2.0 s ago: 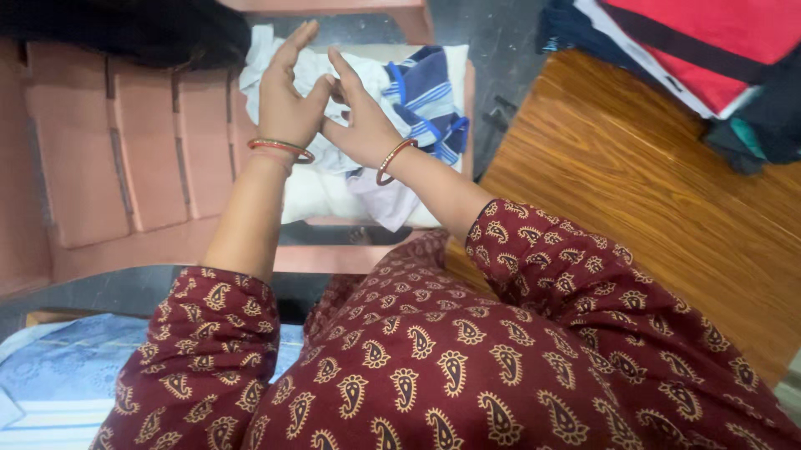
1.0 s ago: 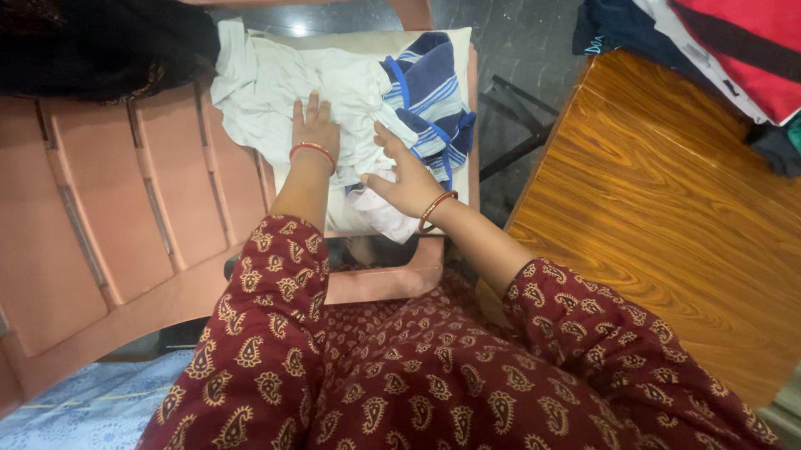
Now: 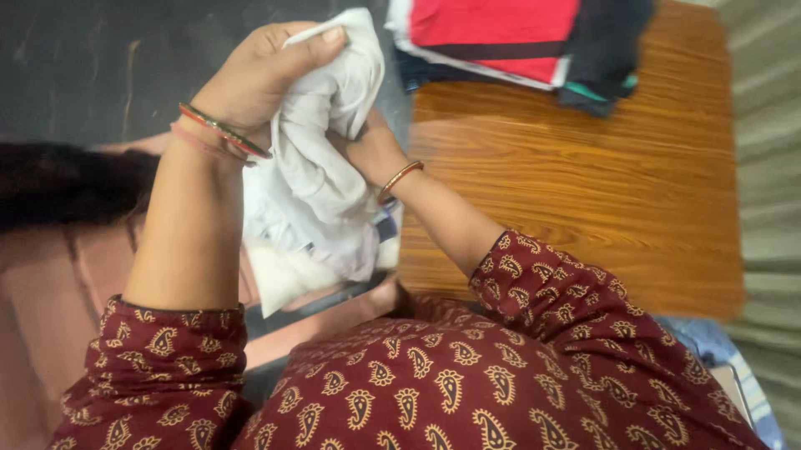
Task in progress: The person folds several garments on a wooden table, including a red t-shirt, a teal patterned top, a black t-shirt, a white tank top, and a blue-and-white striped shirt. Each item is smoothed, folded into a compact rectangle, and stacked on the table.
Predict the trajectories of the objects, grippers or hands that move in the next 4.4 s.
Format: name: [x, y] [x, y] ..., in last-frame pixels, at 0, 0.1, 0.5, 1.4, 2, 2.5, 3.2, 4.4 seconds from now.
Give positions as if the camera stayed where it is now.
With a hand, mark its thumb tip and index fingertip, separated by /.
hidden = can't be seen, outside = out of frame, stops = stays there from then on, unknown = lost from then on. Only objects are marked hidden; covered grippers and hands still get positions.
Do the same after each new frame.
white tank top: [319, 131] [389, 125] [744, 94] [736, 141] [723, 145] [647, 185] [619, 176] [605, 183]
left hand: [335, 37]/[356, 55] [425, 9]/[440, 28] unknown
right hand: [323, 130]/[334, 96] [384, 99]/[383, 82] outside [754, 140]/[765, 145] outside [709, 232]/[712, 238] [632, 209]/[650, 197] [690, 192]/[687, 177]

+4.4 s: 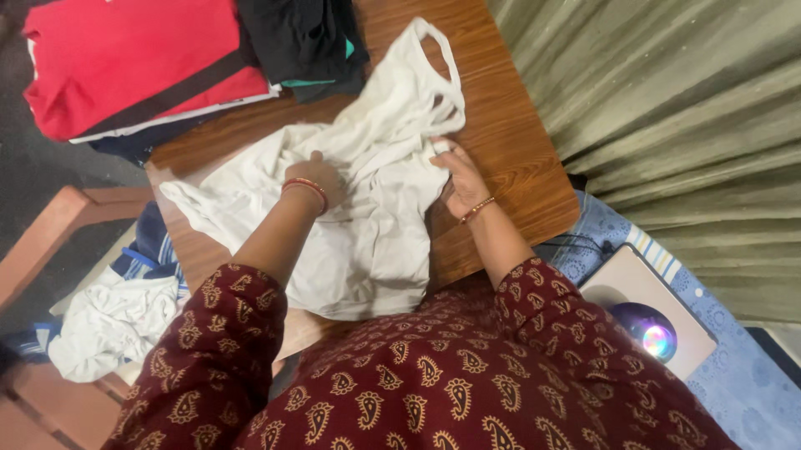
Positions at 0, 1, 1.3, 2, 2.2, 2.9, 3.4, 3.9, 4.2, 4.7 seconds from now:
white tank top: [357, 194] [299, 157] [310, 154] [324, 135] [435, 112] [416, 146] [382, 127] [396, 129] [404, 132] [334, 160]
left hand: [339, 184]/[333, 184] [226, 89]/[257, 103] [214, 86]/[230, 85] [119, 65]/[78, 35] outside [344, 141]/[341, 122] [436, 196]/[432, 174] [427, 205]/[422, 175] [319, 156]/[328, 164] [149, 225]/[127, 210]
right hand: [435, 158]/[432, 141] [495, 33]/[484, 35] [509, 11]/[519, 4] [625, 42]/[622, 52] [747, 58]/[768, 45] [387, 214]/[388, 180] [466, 184]/[479, 154] [458, 180]/[479, 149] [452, 182]/[481, 156] [473, 183]/[491, 159]

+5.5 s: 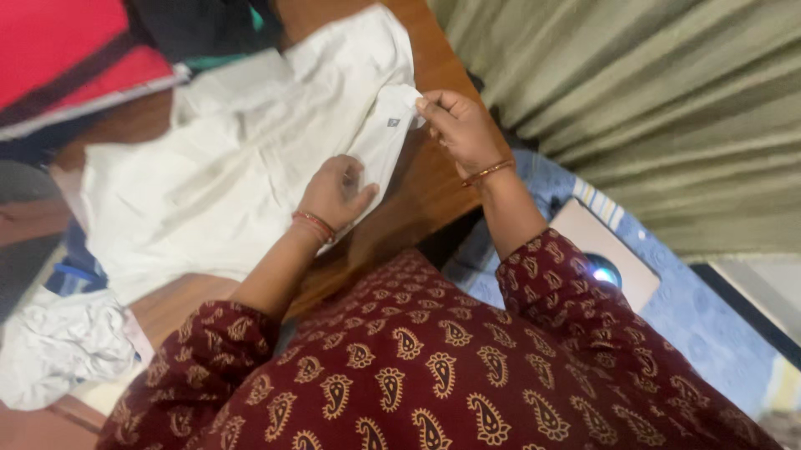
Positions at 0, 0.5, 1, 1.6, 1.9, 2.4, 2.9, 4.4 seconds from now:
white tank top: [263, 162] [317, 151] [269, 168] [365, 187] [396, 155] [406, 141] [387, 122] outside
left hand: [374, 187]/[358, 170] [241, 209]/[243, 185] outside [255, 151]/[249, 123] [359, 143]/[357, 114] [370, 151]/[352, 145] [167, 84]/[172, 67] outside
right hand: [424, 103]/[419, 107] [531, 24]/[527, 12] [593, 4]/outside outside outside outside outside outside

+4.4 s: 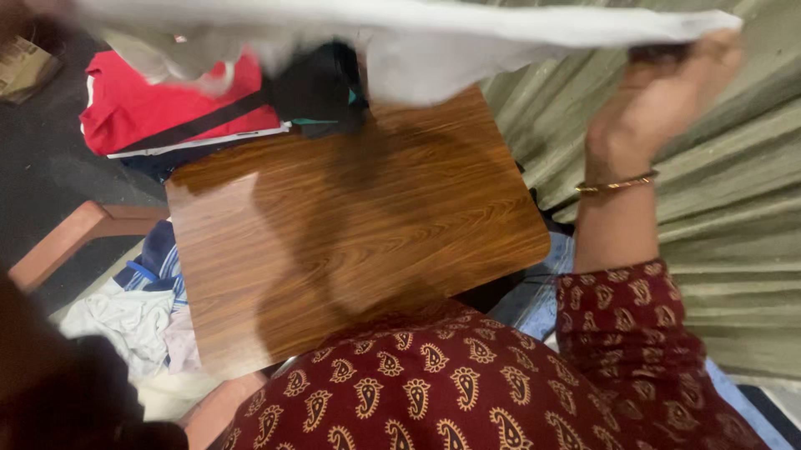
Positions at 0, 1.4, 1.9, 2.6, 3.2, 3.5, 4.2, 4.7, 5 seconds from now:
white tank top: [400, 37] [423, 184] [404, 191] [366, 207] [362, 204] [358, 200] [358, 192] [367, 195] [370, 200]
left hand: [106, 84]/[105, 56] [270, 136]/[269, 123] [177, 239]/[163, 241] [272, 184]/[261, 176] [259, 173]/[248, 164] [296, 161]/[290, 158] [266, 146]/[257, 149] [268, 163]/[257, 166] [270, 165]/[258, 170]
right hand: [719, 40]/[703, 26] [386, 275]/[406, 230] [395, 272]/[406, 227] [388, 182]/[396, 154] [406, 146]/[412, 128] [369, 99]/[366, 74] [433, 67]/[429, 66] [452, 179]/[464, 166] [464, 246]/[482, 245]

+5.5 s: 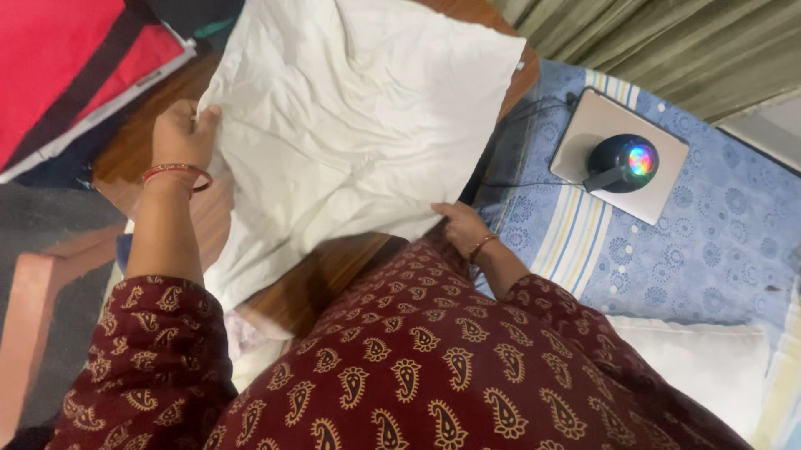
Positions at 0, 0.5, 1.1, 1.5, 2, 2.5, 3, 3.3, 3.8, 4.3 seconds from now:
white tank top: [344, 131] [302, 28] outside outside [298, 119] [306, 117] [331, 152] [345, 171] [350, 159] [343, 159]
left hand: [215, 108]/[207, 118] outside outside outside [91, 139]/[68, 101] [230, 217]/[219, 231] [251, 264]/[241, 262] [228, 223]/[214, 232] [200, 151]/[195, 171] [161, 151]/[167, 162]
right hand: [437, 201]/[434, 209] outside outside outside outside [455, 104]/[472, 82] [496, 131]/[515, 126] [477, 116]/[497, 93] [398, 14]/outside [415, 8]/outside

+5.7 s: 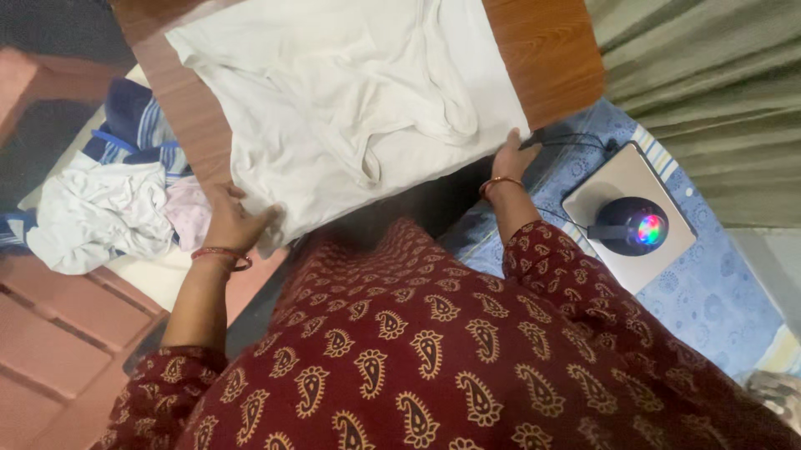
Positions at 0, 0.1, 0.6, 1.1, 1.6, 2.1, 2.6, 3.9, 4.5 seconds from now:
white tank top: [350, 94] [359, 104] [395, 96] [357, 42] [352, 19] [356, 23] [354, 38] [365, 62] [407, 26]
left hand: [277, 208]/[239, 192] [279, 215]/[253, 198] [277, 196]/[297, 186] [205, 70]/[212, 73] [235, 39]/[229, 18] [224, 16]/outside [271, 52]/[221, 21] [259, 82]/[243, 99] [390, 24]/outside
right hand: [510, 130]/[528, 135] [523, 133]/[518, 135] [564, 117]/[556, 112] outside outside outside [455, 11]/outside [490, 45]/[511, 32] [468, 35]/[482, 10]

